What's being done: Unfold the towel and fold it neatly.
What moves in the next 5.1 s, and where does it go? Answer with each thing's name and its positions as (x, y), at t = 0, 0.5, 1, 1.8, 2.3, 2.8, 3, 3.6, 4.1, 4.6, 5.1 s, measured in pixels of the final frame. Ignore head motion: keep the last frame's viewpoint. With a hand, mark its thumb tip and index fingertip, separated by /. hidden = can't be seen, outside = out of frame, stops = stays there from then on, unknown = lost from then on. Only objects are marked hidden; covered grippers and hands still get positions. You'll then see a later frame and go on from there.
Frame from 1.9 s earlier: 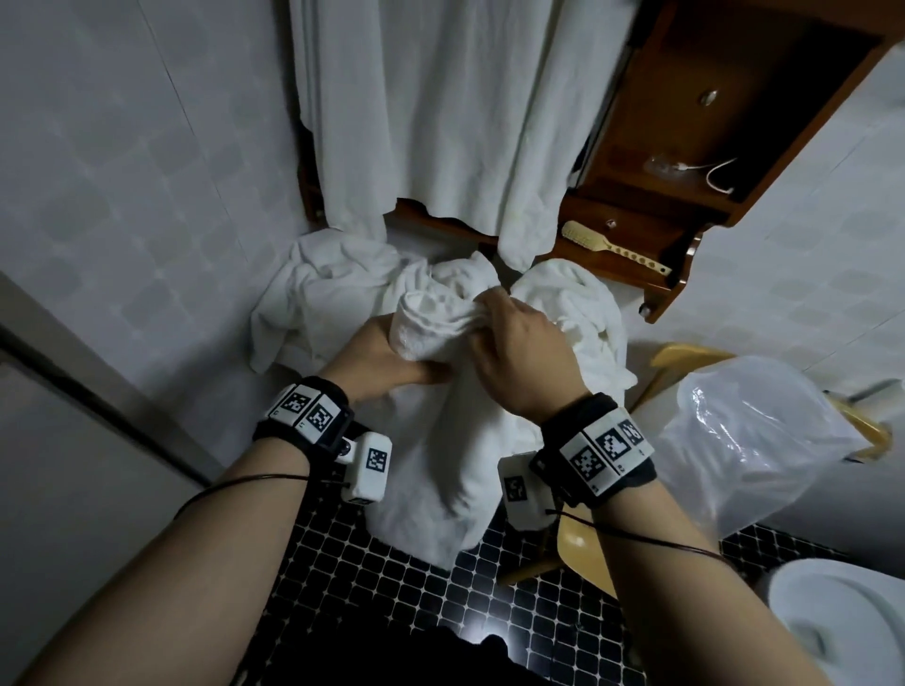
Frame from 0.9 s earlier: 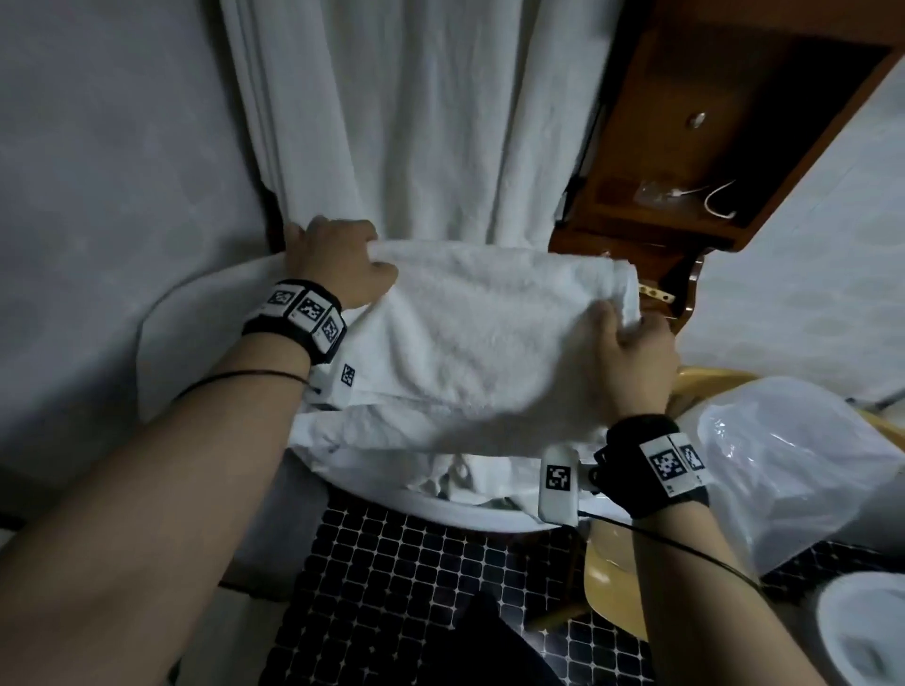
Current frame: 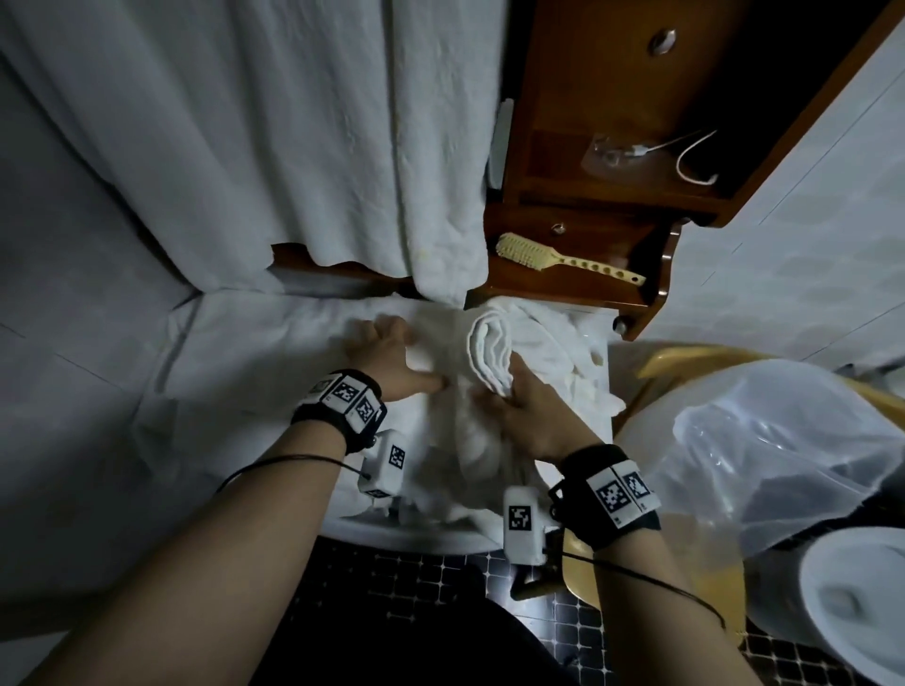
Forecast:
white towel: (431, 403) (346, 374) (364, 389) (360, 390) (432, 385) (434, 393) (436, 389) (326, 380) (326, 390) (309, 382) (348, 400)
left hand: (445, 387)/(411, 350) (327, 316)/(332, 320) (369, 370)/(352, 366) (355, 381)/(361, 321) (441, 390)/(430, 344) (413, 474)/(426, 346) (417, 472)/(413, 342) (273, 320)/(310, 344) (292, 385)/(298, 335) (273, 394)/(266, 326) (335, 416)/(381, 317)
right hand: (476, 387)/(483, 349) (349, 386)/(350, 351) (405, 386)/(412, 374) (363, 358)/(387, 348) (479, 365)/(497, 385) (463, 435)/(530, 396) (459, 436)/(512, 382) (271, 438)/(321, 340) (339, 396)/(384, 364) (280, 418)/(343, 368) (333, 395)/(356, 340)

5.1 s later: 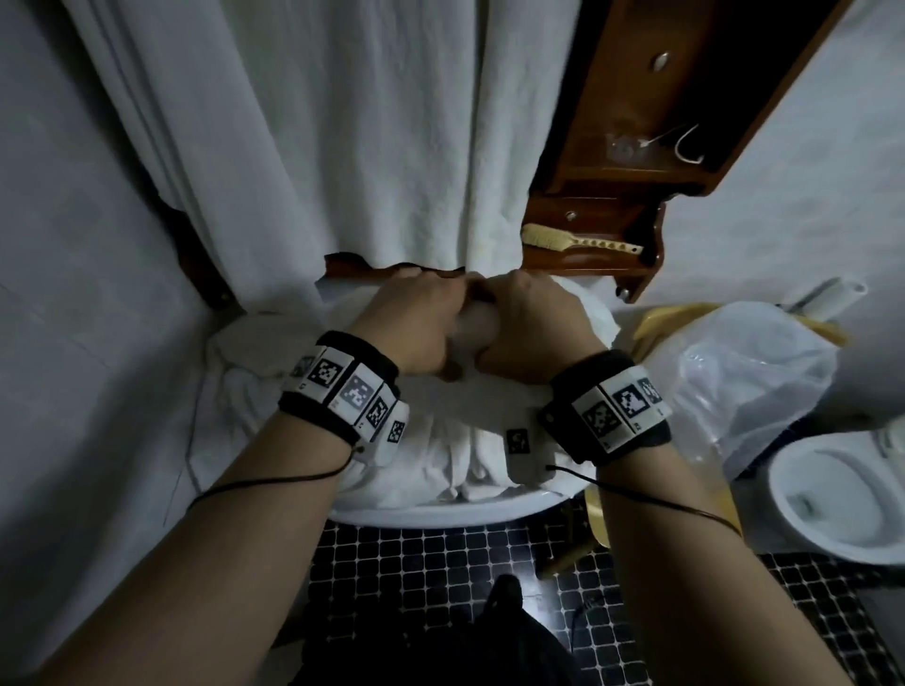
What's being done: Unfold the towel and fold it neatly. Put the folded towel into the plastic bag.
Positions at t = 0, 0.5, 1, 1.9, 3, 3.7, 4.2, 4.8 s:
white towel: (471, 361) (765, 288) outside (896, 315) (784, 350) (705, 401) (681, 433) (724, 426)
clear plastic bag: (735, 382) (735, 382) (735, 382) hidden (668, 428) (682, 428) (695, 439) (696, 421)
left hand: (458, 378)/(482, 289) (751, 291)/(677, 258) outside (862, 300)/(869, 289) (716, 346)/(697, 326) (744, 358)/(754, 342) (748, 366)/(773, 354) (715, 357)/(721, 346)
right hand: (470, 352)/(470, 308) (743, 315)/(801, 296) outside/(851, 354) outside/(866, 310) (818, 369)/(775, 321) (717, 395)/(697, 376) (689, 428)/(664, 406) (790, 422)/(769, 409)

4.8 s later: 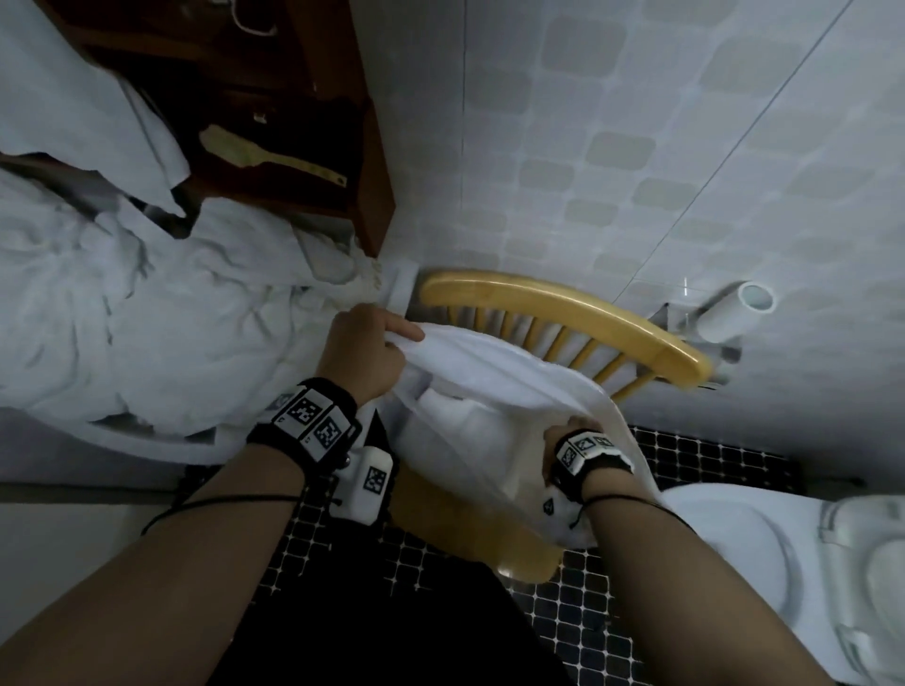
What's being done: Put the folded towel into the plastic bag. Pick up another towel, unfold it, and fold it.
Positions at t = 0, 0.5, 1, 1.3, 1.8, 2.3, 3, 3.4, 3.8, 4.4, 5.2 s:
white towel: (481, 438) (515, 458) (514, 452) (512, 456) (502, 455) stops
clear plastic bag: (502, 424) (515, 404) (526, 382) (526, 401) (515, 398) (588, 407) stops
white towel with gold embroidery: (233, 318) (233, 318) (233, 318) (233, 318) (233, 318) (233, 318) (209, 299) (178, 295) (52, 336) (32, 411) outside
left hand: (381, 349)/(416, 336) (441, 353)/(478, 357) (425, 314)/(443, 295) (424, 346)/(449, 343) (466, 344)/(465, 353) (297, 296)/(304, 302) (145, 329)/(142, 295) (78, 283)/(87, 276) outside outside outside
right hand: (554, 459)/(556, 436) (584, 386)/(602, 355) (712, 418)/(715, 413) (702, 402)/(708, 391) (585, 358)/(584, 335) (367, 313)/(353, 298) (201, 295)/(239, 214) (195, 307)/(238, 255) (46, 331)/(45, 194) (119, 516)/(151, 460) outside

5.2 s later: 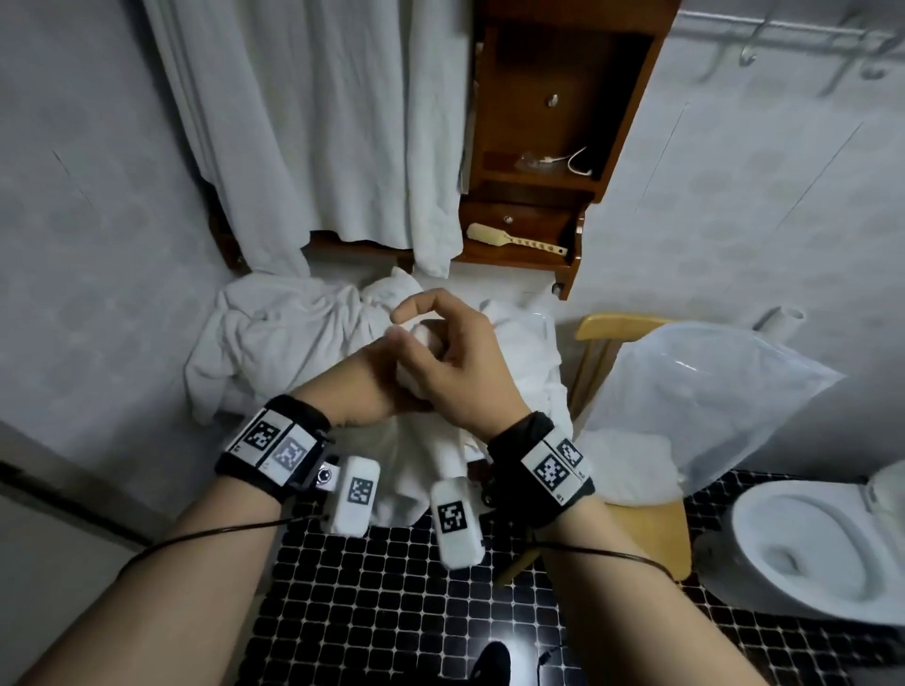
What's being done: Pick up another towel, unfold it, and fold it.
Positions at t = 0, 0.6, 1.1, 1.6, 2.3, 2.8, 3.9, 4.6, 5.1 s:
white towel with gold embroidery: (420, 424) (379, 394) (380, 424) (411, 443) (430, 447) (435, 452) (402, 435) (421, 485) (425, 477)
left hand: (425, 379)/(436, 370) (344, 352)/(326, 266) (368, 320)/(365, 320) (374, 364)/(380, 303) (345, 304)/(330, 310) (409, 415)/(402, 341) (315, 327)/(307, 352) (425, 399)/(406, 411) (442, 410)/(401, 426)
right hand: (390, 331)/(401, 321) (432, 354)/(428, 360) (411, 429)/(418, 397) (458, 352)/(458, 362) (472, 443)/(490, 439) (420, 407)/(454, 423) (463, 461)/(459, 470) (459, 355)/(435, 352) (446, 414)/(448, 388)

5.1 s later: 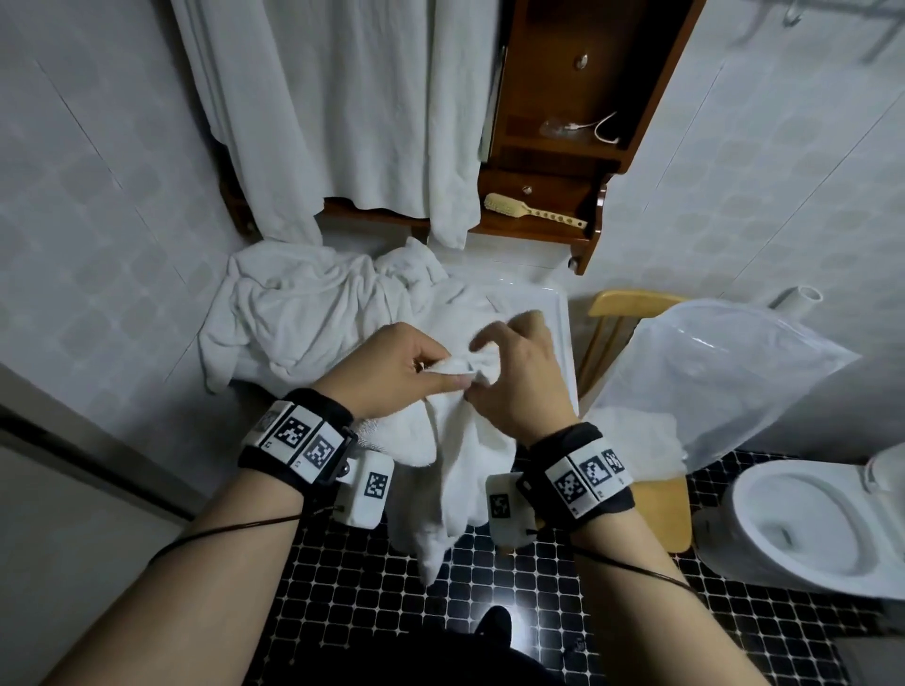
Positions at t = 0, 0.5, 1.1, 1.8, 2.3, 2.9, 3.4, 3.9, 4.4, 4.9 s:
white towel with gold embroidery: (445, 446) (408, 467) (459, 446) (440, 417) (423, 464) (425, 440) (447, 431) (432, 457) (425, 448) (430, 420)
left hand: (471, 378)/(429, 393) (434, 307)/(418, 343) (404, 393)/(383, 388) (385, 276)/(371, 320) (374, 297)/(348, 337) (411, 328)/(434, 344) (438, 353)/(455, 345) (406, 316)/(385, 342) (410, 310)/(430, 307) (422, 286)/(414, 300)
right hand: (472, 384)/(474, 358) (400, 434)/(392, 395) (513, 343)/(510, 371) (496, 341)/(506, 356) (450, 342)/(452, 364) (416, 343)/(434, 347) (438, 330)/(455, 339) (425, 391)/(437, 392) (431, 362)/(446, 379) (445, 348)/(454, 344)

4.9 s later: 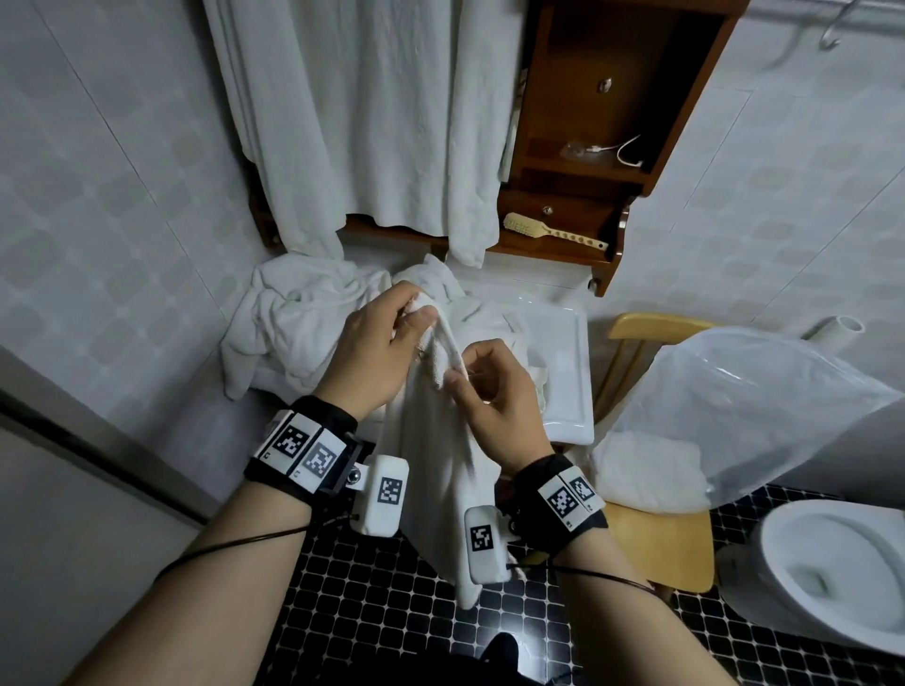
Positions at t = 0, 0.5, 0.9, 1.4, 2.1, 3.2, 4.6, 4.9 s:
white towel with gold embroidery: (431, 446) (432, 444) (417, 439) (415, 435) (429, 446) (452, 428) (431, 437) (430, 436)
left hand: (429, 310)/(421, 323) (431, 295)/(421, 319) (442, 286)/(431, 317) (391, 253)/(367, 304) (372, 234)/(364, 283) (426, 419)/(417, 377) (423, 326)/(414, 310) (449, 328)/(443, 315)
right hand: (452, 372)/(460, 368) (463, 409)/(463, 415) (424, 419)/(443, 430) (429, 445)/(447, 453) (454, 430)/(457, 433) (470, 364)/(463, 356) (491, 385)/(480, 381) (450, 423)/(468, 430)

